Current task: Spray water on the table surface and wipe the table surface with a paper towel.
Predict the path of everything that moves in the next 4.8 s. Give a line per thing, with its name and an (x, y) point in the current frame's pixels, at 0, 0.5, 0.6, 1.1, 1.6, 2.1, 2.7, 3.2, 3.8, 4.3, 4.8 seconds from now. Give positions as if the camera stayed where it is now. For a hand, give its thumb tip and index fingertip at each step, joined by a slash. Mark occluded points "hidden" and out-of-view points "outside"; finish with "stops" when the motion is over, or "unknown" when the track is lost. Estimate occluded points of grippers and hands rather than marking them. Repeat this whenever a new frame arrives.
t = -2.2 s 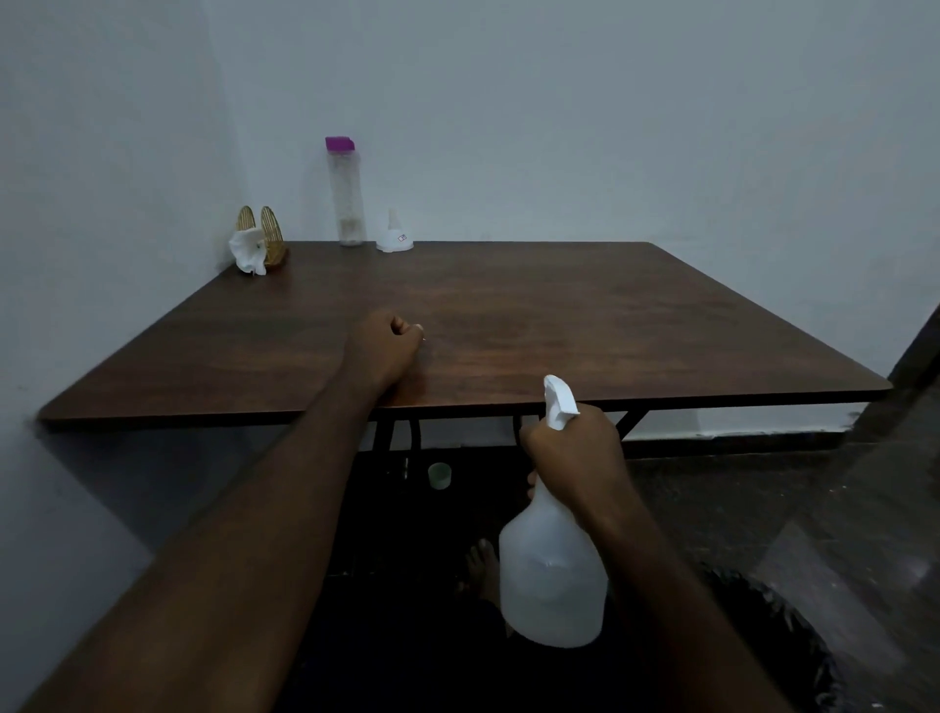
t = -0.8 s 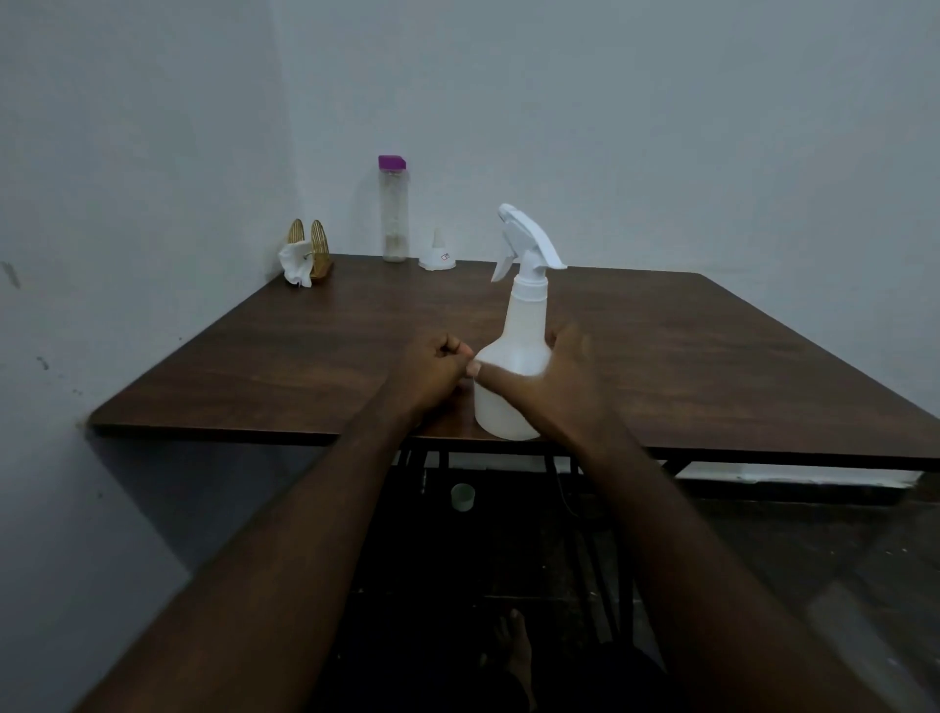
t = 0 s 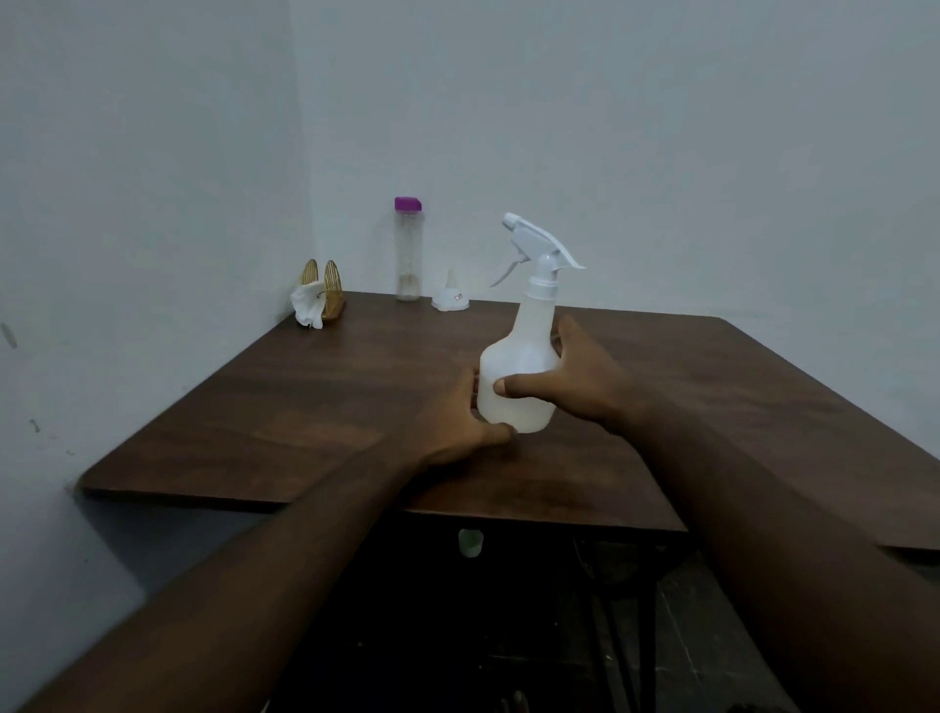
white translucent spray bottle: (524, 343) (522, 259) (524, 254) (516, 254) (511, 270) stops
left hand: (519, 426)/(497, 363) (526, 311)/(493, 280) (531, 303)/(499, 275) (534, 293)/(497, 276) (518, 302)/(499, 286) (521, 303)/(493, 287) (458, 335)/(452, 316) (303, 315)/(284, 310) (295, 298)/(296, 290) (306, 290)/(301, 293) (291, 281)/(299, 299)
right hand: (496, 385)/(527, 331) (502, 293)/(506, 268) (503, 287)/(518, 260) (507, 279)/(519, 259) (505, 292)/(514, 268) (506, 293)/(538, 262) (458, 322)/(462, 318) (337, 308)/(343, 322) (316, 292)/(316, 297) (310, 271)/(313, 281) (299, 287)/(296, 288)

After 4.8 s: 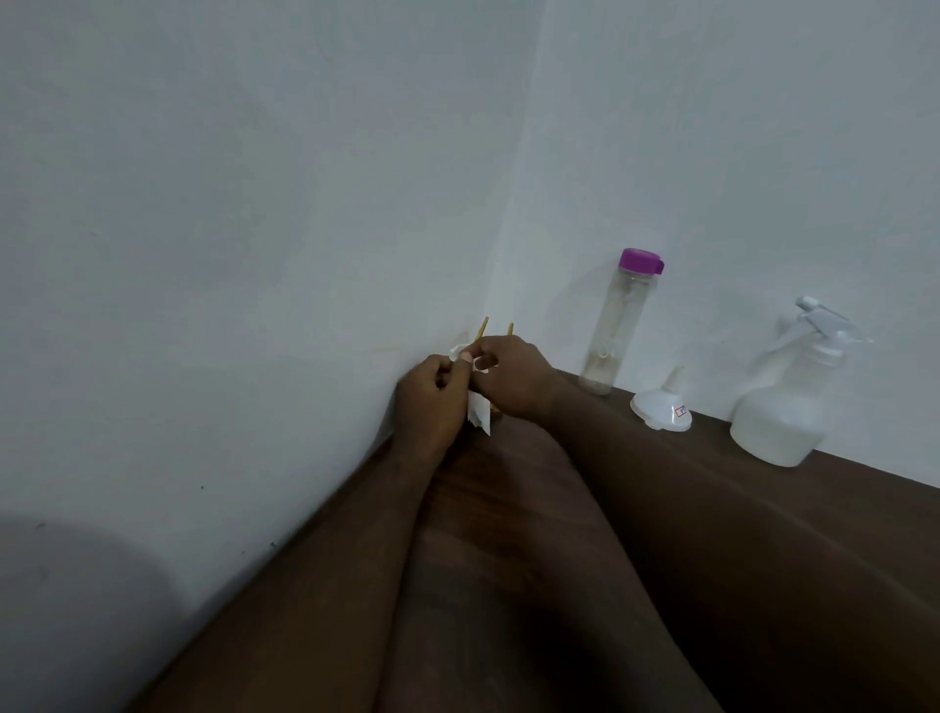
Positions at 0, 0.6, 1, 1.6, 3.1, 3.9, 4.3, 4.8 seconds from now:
white paper towel: (480, 400) (503, 378) (510, 381) (655, 458) outside outside outside outside
left hand: (460, 356)/(462, 383) (443, 358)/(449, 389) (453, 359)/(454, 385) (481, 378)/(446, 360) (839, 602)/(790, 623) (916, 644)/(838, 662) outside/(879, 693) outside/(918, 693)
right hand: (467, 365)/(461, 361) (527, 358)/(518, 363) (546, 336)/(532, 342) (680, 366)/(654, 385) outside outside outside outside

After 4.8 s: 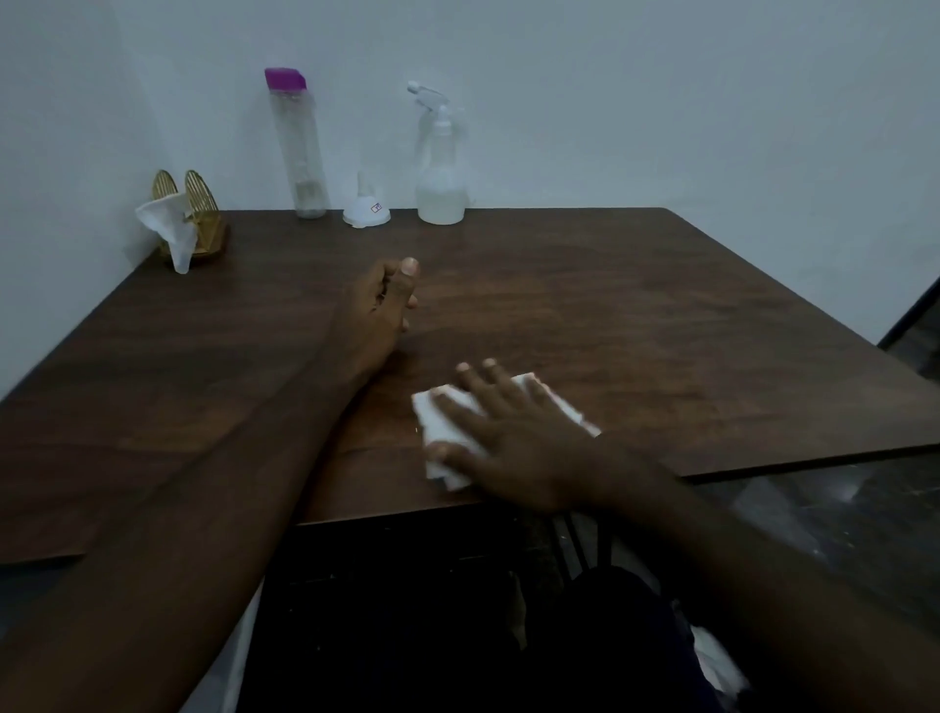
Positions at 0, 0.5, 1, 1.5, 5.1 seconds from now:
white paper towel: (496, 423) (608, 382) (503, 415) (591, 369) (588, 238)
left hand: (408, 256)/(420, 278) (396, 249)/(410, 267) (353, 233)/(380, 259) (368, 237)/(391, 261) (398, 202)/(415, 232)
right hand: (443, 444)/(439, 381) (517, 373)/(557, 326) (456, 436)/(463, 361) (511, 381)/(542, 338) (532, 240)/(545, 253)

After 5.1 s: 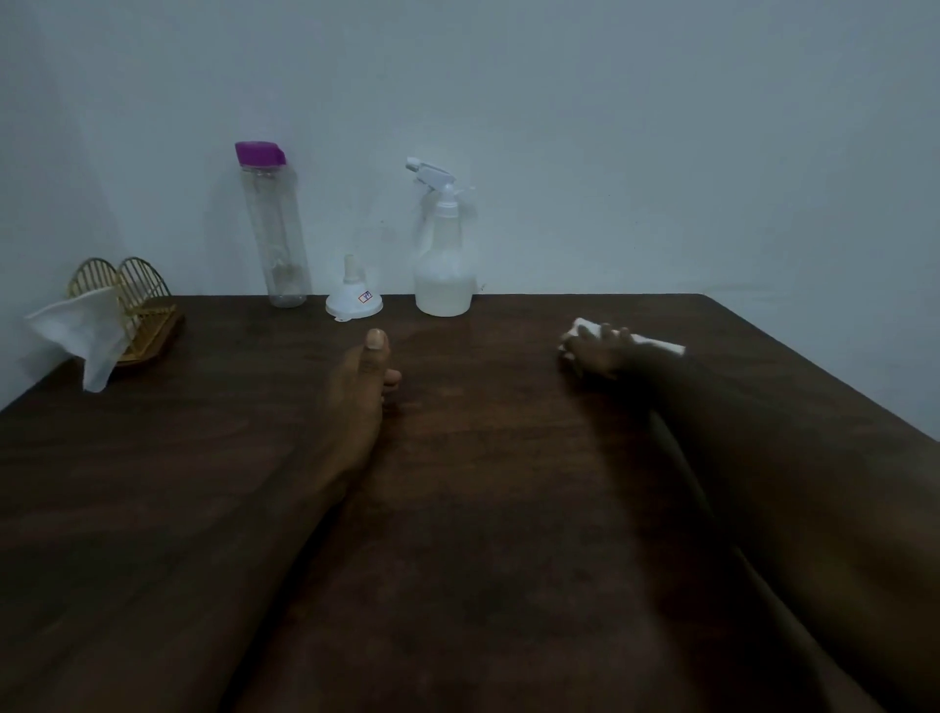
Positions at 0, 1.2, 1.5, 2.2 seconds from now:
white paper towel: (623, 341) (460, 385) (503, 347) (604, 449)
left hand: (374, 323)/(401, 350) (360, 328)/(395, 357) (386, 344)/(406, 365) (428, 369)/(429, 362)
right hand: (553, 344)/(567, 354) (388, 398)/(403, 369) (444, 358)/(447, 335) (524, 468)/(530, 418)

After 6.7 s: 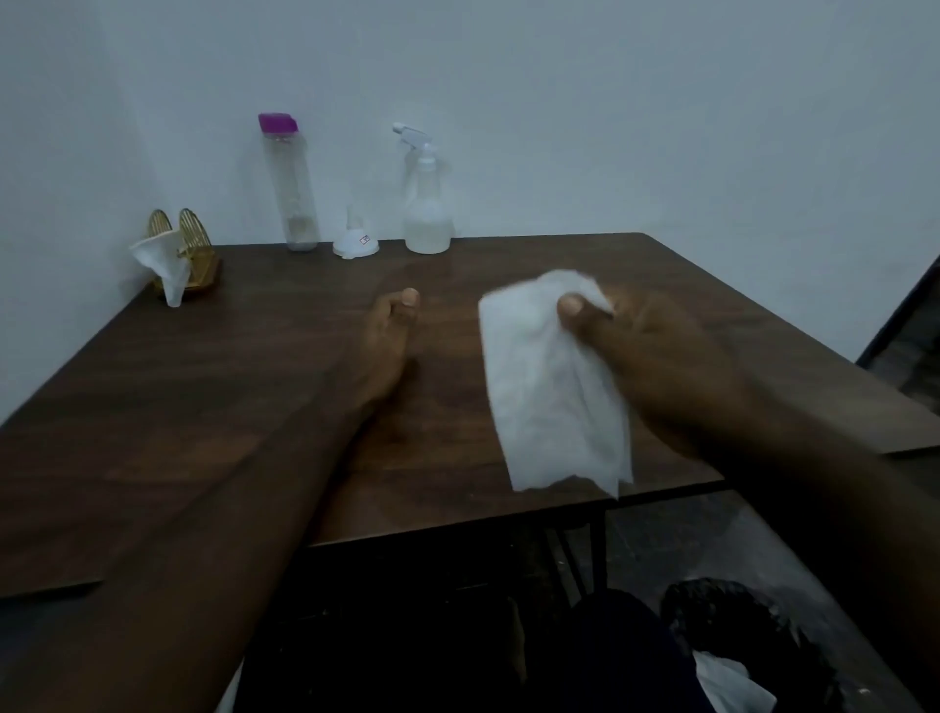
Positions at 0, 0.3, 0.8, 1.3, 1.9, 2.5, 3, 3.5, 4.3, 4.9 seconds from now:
white paper towel: (554, 385) (569, 427) (534, 408) (662, 399) (440, 356) (494, 265) (448, 349) (423, 379) (566, 460) (660, 538)
left hand: (420, 281)/(430, 301) (400, 275)/(414, 297) (395, 277)/(418, 293) (401, 278)/(423, 295) (377, 269)/(397, 284) (358, 261)/(381, 280) (346, 264)/(362, 272) (361, 265)/(385, 286) (495, 354)/(495, 347) (663, 504)/(648, 475)
right hand: (558, 305)/(539, 339) (607, 310)/(605, 293) (466, 452)/(492, 399) (619, 427)/(623, 377) (406, 380)/(423, 340) (464, 270)/(479, 283) (445, 371)/(425, 340) (385, 414)/(385, 376) (506, 561)/(518, 430) (672, 472)/(618, 499)

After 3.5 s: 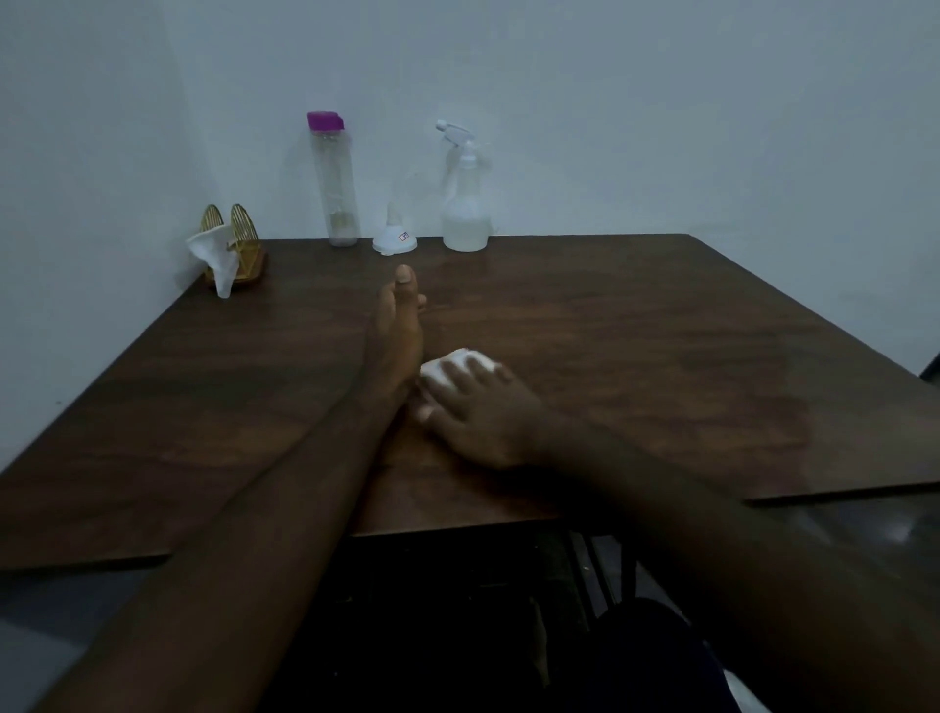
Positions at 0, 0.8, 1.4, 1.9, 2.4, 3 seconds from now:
white paper towel: (460, 376) (604, 466) (703, 552) (922, 698) outside (798, 709)
left hand: (405, 262)/(426, 283) (536, 355)/(534, 347) (709, 517)/(693, 487) (876, 590)/(887, 614) (809, 690)/(846, 702) (799, 693)/(764, 649)
right hand: (422, 410)/(422, 372) (541, 563)/(555, 432) (719, 485)/(659, 509) outside/(921, 646) outside outside/(863, 701)

